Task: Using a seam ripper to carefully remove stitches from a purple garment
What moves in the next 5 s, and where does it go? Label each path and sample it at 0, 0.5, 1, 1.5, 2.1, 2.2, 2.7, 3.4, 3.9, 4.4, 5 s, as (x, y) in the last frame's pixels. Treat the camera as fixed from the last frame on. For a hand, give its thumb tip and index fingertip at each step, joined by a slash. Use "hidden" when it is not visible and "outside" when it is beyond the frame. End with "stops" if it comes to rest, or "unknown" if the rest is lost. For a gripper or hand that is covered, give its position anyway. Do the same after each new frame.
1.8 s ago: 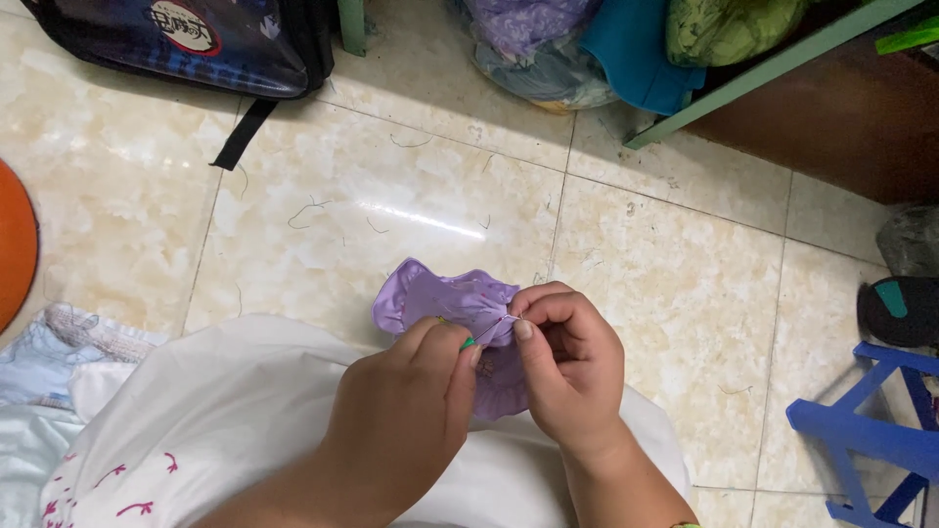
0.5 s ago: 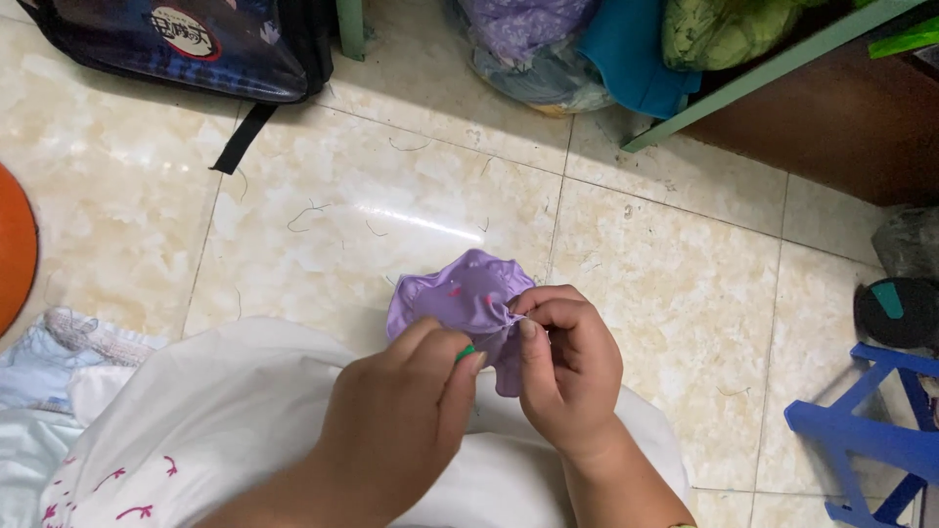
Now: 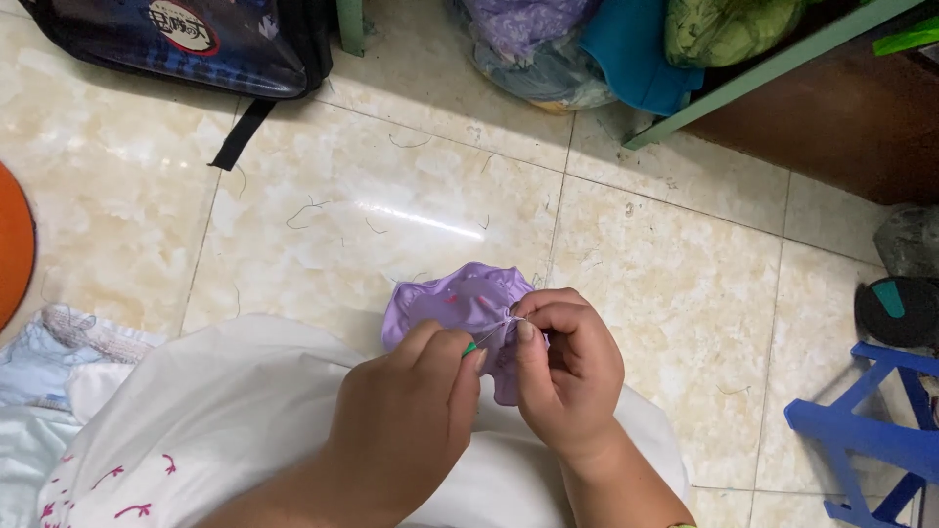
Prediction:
purple garment: (472, 311) (473, 311) (470, 312) (463, 303) (479, 347) (479, 336) (466, 294) (475, 316) (475, 325) stops
green seam ripper: (471, 348) (473, 351) (470, 347) (469, 336) (450, 325) (445, 323) (441, 327) (469, 358) (468, 348) stops
left hand: (472, 367)/(466, 354) (473, 367)/(467, 354) (472, 366)/(465, 355) (473, 352)/(464, 352) (473, 337)/(474, 345) (465, 338)/(464, 346) (463, 340)/(461, 344) (469, 378)/(459, 378) (466, 365)/(461, 365) (467, 363)/(465, 361) (470, 360)/(469, 371)
right hand: (522, 331)/(528, 327) (522, 330)/(527, 327) (523, 331)/(527, 327) (502, 342)/(502, 337) (509, 347)/(510, 345) (509, 347)/(512, 343) (499, 357)/(497, 323) (515, 333)/(513, 327) (514, 339)/(511, 331) stops

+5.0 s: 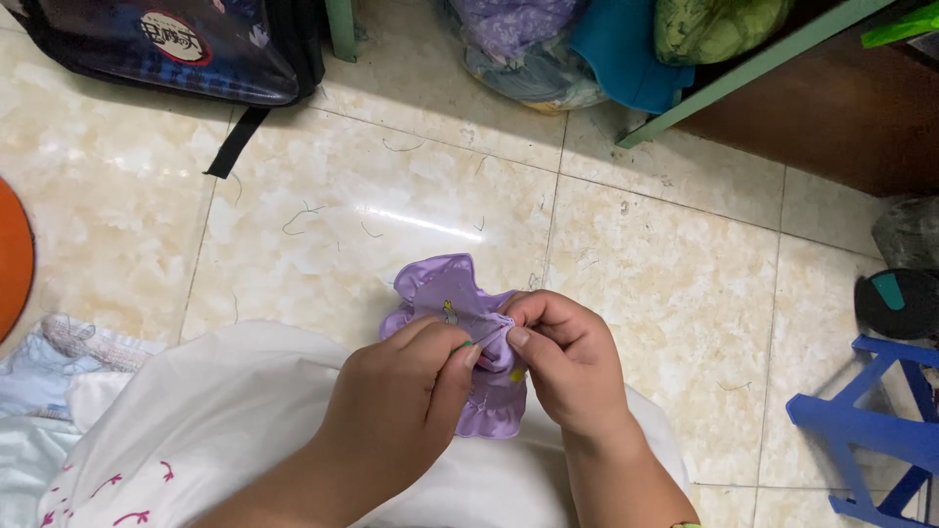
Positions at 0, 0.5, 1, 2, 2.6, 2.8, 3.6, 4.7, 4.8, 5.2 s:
purple garment: (475, 326) (475, 325) (467, 315) (463, 304) (468, 312) (477, 314) (465, 305) (467, 275) (460, 271) (456, 324)
green seam ripper: (468, 345) (466, 346) (468, 331) (378, 287) (398, 292) (411, 304) (466, 330) (430, 317) (431, 321) (401, 308)
left hand: (467, 358)/(466, 368) (464, 357)/(465, 365) (463, 345)/(469, 349) (404, 291)/(409, 295) (421, 287)/(427, 308) (429, 305)/(423, 303) (468, 343)/(465, 338) (452, 329)/(454, 338) (457, 332)/(464, 336) (429, 317)/(433, 322)
right hand: (516, 335)/(506, 333) (518, 333)/(512, 329) (489, 352)/(483, 348) (529, 318)/(539, 323) (526, 301)/(509, 320) (525, 308)/(506, 313) (513, 329)/(498, 342) (532, 303)/(510, 292) (527, 315)/(530, 280) (533, 315)/(530, 319)

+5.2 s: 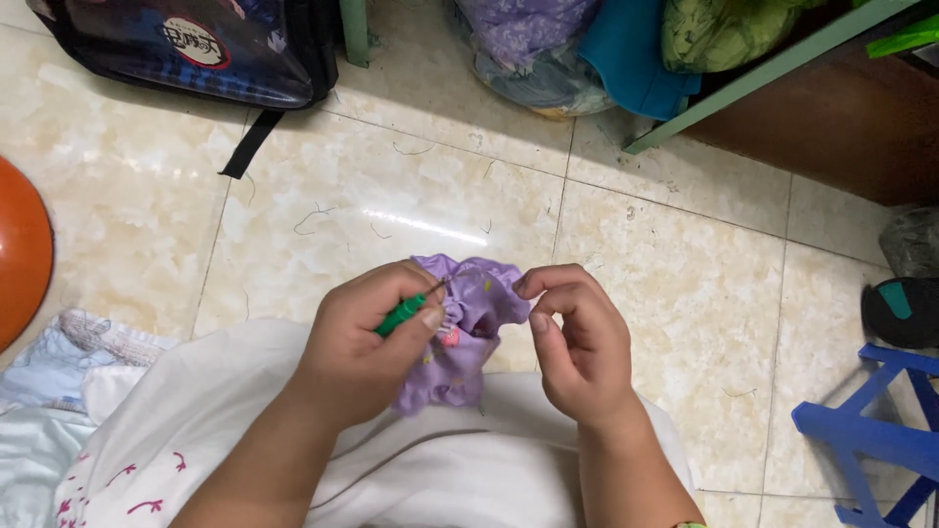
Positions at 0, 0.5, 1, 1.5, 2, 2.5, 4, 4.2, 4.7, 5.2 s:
purple garment: (461, 326) (467, 303) (476, 307) (476, 306) (462, 302) (478, 303) (483, 315) (478, 310) stops
green seam ripper: (408, 309) (375, 285) (482, 342) (481, 341) (479, 339) (466, 331) (473, 345) (474, 342) (476, 336) (452, 318)
left hand: (435, 319)/(439, 323) (400, 297)/(410, 294) (486, 356)/(478, 359) (481, 356)/(477, 358) (482, 353)/(477, 358) (486, 337)/(483, 326) (471, 361)/(476, 347) (471, 358)/(476, 336) (476, 349)/(480, 336) (452, 332)/(458, 322)
right hand: (536, 318)/(533, 322) (529, 306)/(533, 312) (531, 321)/(533, 321) (529, 324)/(531, 325) (524, 328)/(527, 329) (516, 328)/(518, 326) (523, 334)/(520, 331) (521, 334)/(520, 331) (506, 344)/(503, 341) (470, 376)/(462, 374)

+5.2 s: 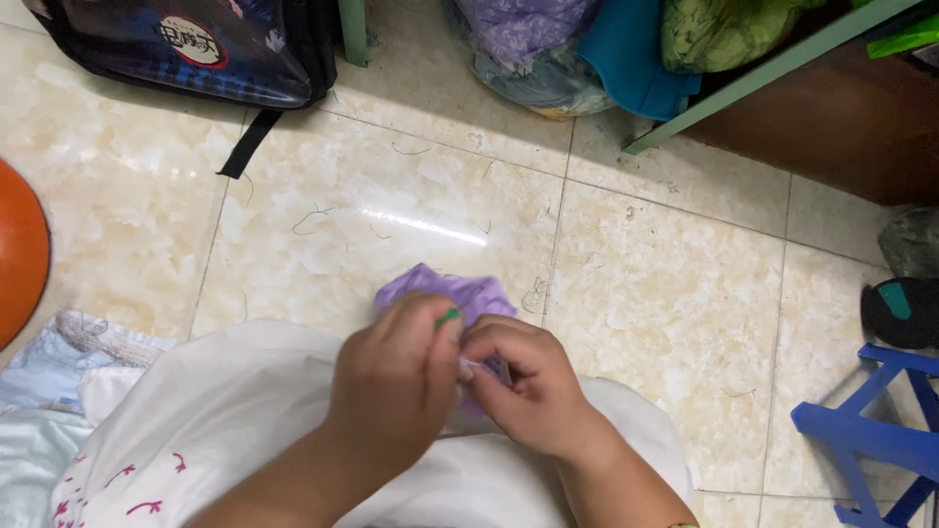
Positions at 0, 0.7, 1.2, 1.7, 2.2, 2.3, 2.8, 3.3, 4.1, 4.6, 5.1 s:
purple garment: (469, 308) (466, 298) (508, 282) (472, 368) (498, 307) (493, 310) (490, 321) (488, 324) (483, 322) (469, 301) (475, 305)
green seam ripper: (449, 317) (434, 326) (460, 329) (435, 306) (477, 346) (478, 343) (477, 344) (473, 337) (432, 322) (437, 314) (465, 347)
left hand: (449, 331)/(455, 321) (458, 337)/(453, 349) (507, 354)/(482, 315) (461, 318)/(468, 327) (475, 364)/(478, 344) (474, 362)/(476, 340) (473, 363)/(477, 347) (473, 354)/(475, 343) (450, 339)/(449, 350) (455, 331)/(462, 339) (460, 363)/(463, 357)
right hand: (468, 375)/(460, 373) (511, 331)/(507, 327) (526, 301)/(512, 308) (507, 352)/(504, 344) (530, 325)/(522, 320) (530, 327)/(524, 323) (531, 328)/(524, 323) (516, 335)/(510, 336) (523, 327)/(509, 318) (491, 346)/(487, 338) (514, 334)/(511, 328)

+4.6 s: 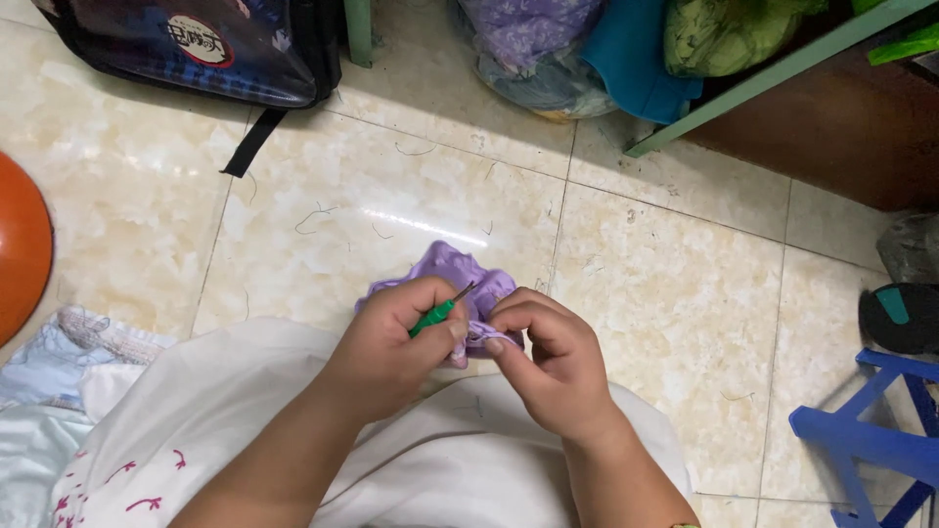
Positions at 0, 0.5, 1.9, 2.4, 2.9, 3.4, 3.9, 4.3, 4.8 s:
purple garment: (469, 301) (476, 305) (466, 331) (478, 308) (482, 315) (478, 306) (468, 310) stops
green seam ripper: (439, 314) (466, 346) (437, 318) (471, 342) (468, 328) (444, 328) (436, 310) (452, 350) (468, 349)
left hand: (456, 331)/(463, 339) (461, 362)/(464, 357) (466, 333)/(457, 353) (474, 354)/(471, 345) (469, 336)/(464, 330) (469, 335)/(466, 346) (458, 329)/(458, 342) (466, 359)/(464, 347) (466, 370)/(464, 350)
right hand: (492, 346)/(488, 338) (515, 334)/(512, 328) (476, 335)/(481, 336) (524, 320)/(512, 312) (508, 330)/(498, 333) (509, 320)/(495, 321) (504, 351)/(509, 294) (508, 336)/(505, 338) (511, 339)/(514, 346)

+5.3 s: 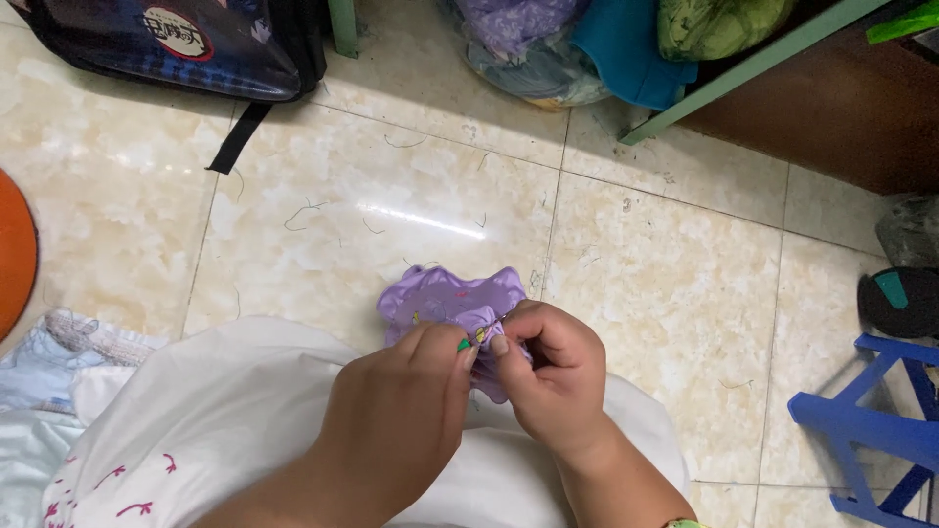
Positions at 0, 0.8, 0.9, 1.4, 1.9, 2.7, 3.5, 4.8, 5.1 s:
purple garment: (461, 311) (469, 343) (463, 332) (473, 313) (470, 323) (471, 310) (457, 314) (477, 338) (475, 311)
green seam ripper: (464, 345) (419, 329) (431, 336) (414, 310) (421, 308) (468, 348) (440, 325) (427, 329) (456, 347)
left hand: (464, 362)/(457, 360) (457, 337)/(454, 323) (464, 343)/(455, 359) (440, 325)/(438, 345) (445, 315)/(431, 351) (465, 368)/(467, 353) (449, 337)/(454, 326) (442, 336)/(435, 327) (451, 364)/(447, 362)
right hand: (496, 345)/(500, 353) (490, 350)/(485, 346) (487, 349)/(486, 349) (521, 331)/(519, 336) (507, 343)/(503, 354) (541, 315)/(524, 330) (483, 337)/(474, 353) (513, 330)/(498, 329) (524, 325)/(510, 324)

